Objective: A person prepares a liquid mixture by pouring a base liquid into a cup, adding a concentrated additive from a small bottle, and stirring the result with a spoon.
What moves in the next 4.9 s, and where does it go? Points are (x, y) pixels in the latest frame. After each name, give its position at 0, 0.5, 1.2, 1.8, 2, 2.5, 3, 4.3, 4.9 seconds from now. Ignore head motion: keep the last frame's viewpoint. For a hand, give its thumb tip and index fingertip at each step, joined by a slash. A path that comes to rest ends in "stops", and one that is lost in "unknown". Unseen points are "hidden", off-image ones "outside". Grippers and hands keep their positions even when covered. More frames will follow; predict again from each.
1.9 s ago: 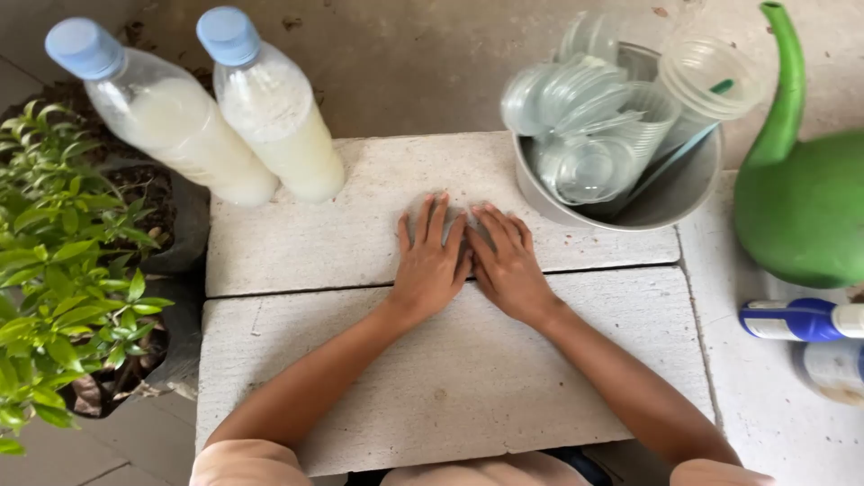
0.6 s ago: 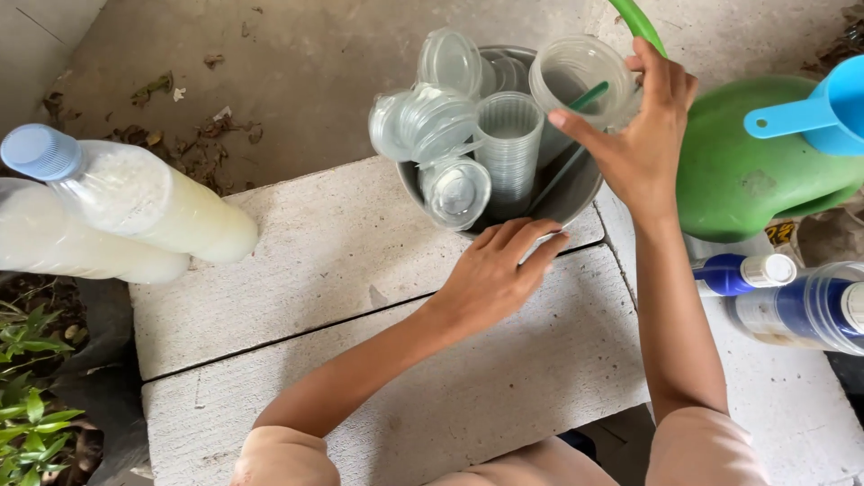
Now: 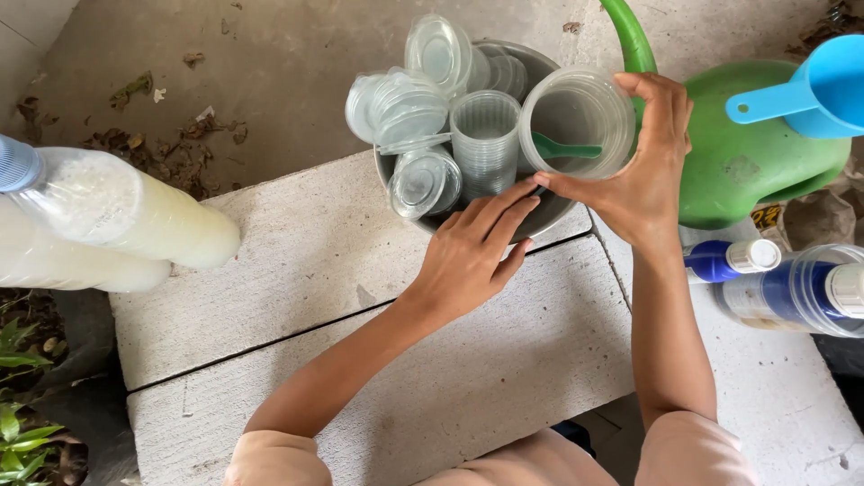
clear plastic cup: (576, 126) (591, 135) (638, 161) (579, 266) (527, 317) (463, 321) (436, 282) (354, 288) (338, 290)
green plastic spoon: (563, 149) (578, 159) (599, 177) (562, 271) (520, 319) (462, 322) (563, 283) (502, 293) (502, 293)
light blue straw: (529, 179) (529, 179) (529, 179) (529, 179) (529, 179) (529, 179) (529, 179) (514, 347) (396, 353)
left hand: (528, 236)/(531, 199) (528, 239)/(537, 199) (529, 238)/(517, 170) (550, 326)/(491, 205) (536, 346)/(489, 267) (475, 335)/(431, 289) (453, 316)/(402, 249) (389, 318)/(317, 263) (384, 323)/(287, 275)
right hand: (537, 170)/(617, 83) (549, 183)/(637, 100) (560, 221)/(739, 111) (531, 337)/(680, 211) (567, 321)/(584, 223) (499, 379)/(506, 346) (621, 328)/(624, 318) (561, 421)/(563, 394) (445, 356)/(432, 335)

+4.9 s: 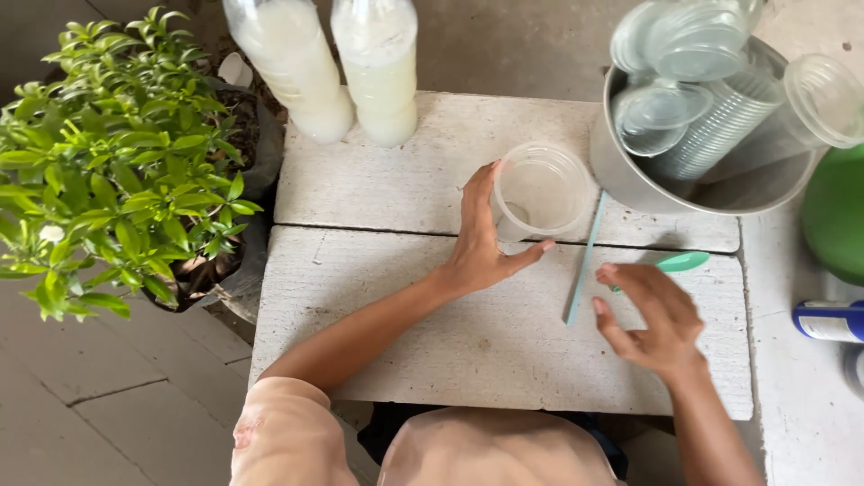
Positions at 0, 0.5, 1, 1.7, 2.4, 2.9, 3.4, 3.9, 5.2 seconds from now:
plastic bottle of milky liquid: (379, 65) (379, 65) (400, 113) (425, 170) (449, 229) (452, 241) (434, 236) (424, 241) (402, 227)
light blue bottle cap: hidden hidden hidden (421, 98) (477, 186) (619, 159) hidden hidden hidden
left hand: (550, 245)/(497, 163) (462, 226)/(404, 147) (421, 160)/(354, 117) (449, 215)/(351, 137) (462, 280)/(410, 194) (457, 289)/(407, 201) (442, 274)/(392, 195) (431, 276)/(394, 200) (429, 252)/(365, 187)
right hand: (598, 295)/(602, 268) (471, 60)/(466, 19) unknown

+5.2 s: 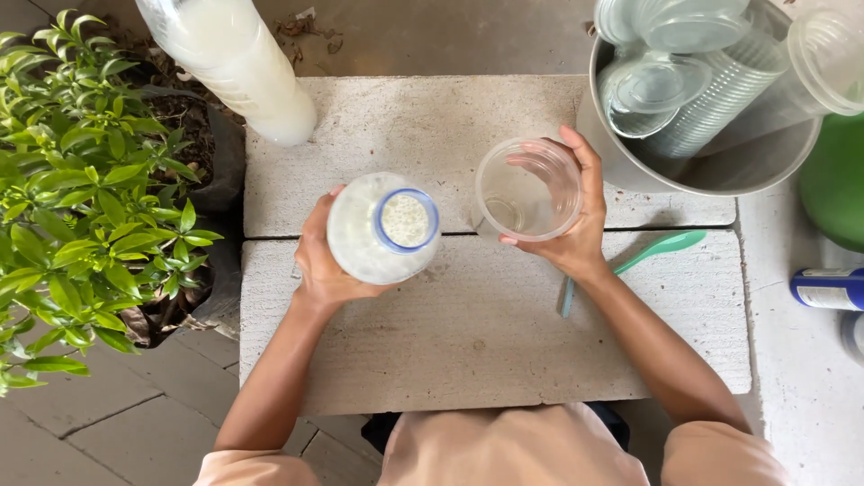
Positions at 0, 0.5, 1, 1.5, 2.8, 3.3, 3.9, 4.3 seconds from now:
clear plastic cup: (527, 193) (529, 210) (537, 220) (539, 216) (545, 211) stops
plastic bottle of milky liquid: (379, 229) (407, 233) (415, 222) (407, 214) (391, 202) (391, 197) (388, 194) (383, 192)
left hand: (407, 263)/(328, 203) (416, 259)/(362, 195) (414, 249)/(390, 181) (394, 252)/(400, 174) (386, 226)/(409, 165) (384, 221)/(415, 160) (376, 228)/(412, 155) (373, 228)/(412, 153)
right hand: (489, 239)/(565, 126) (488, 257)/(533, 162) (502, 261)/(545, 172) (511, 261)/(552, 175) (509, 253)/(560, 167) (508, 251)/(560, 162) (519, 255)/(563, 160) (519, 254)/(566, 161)

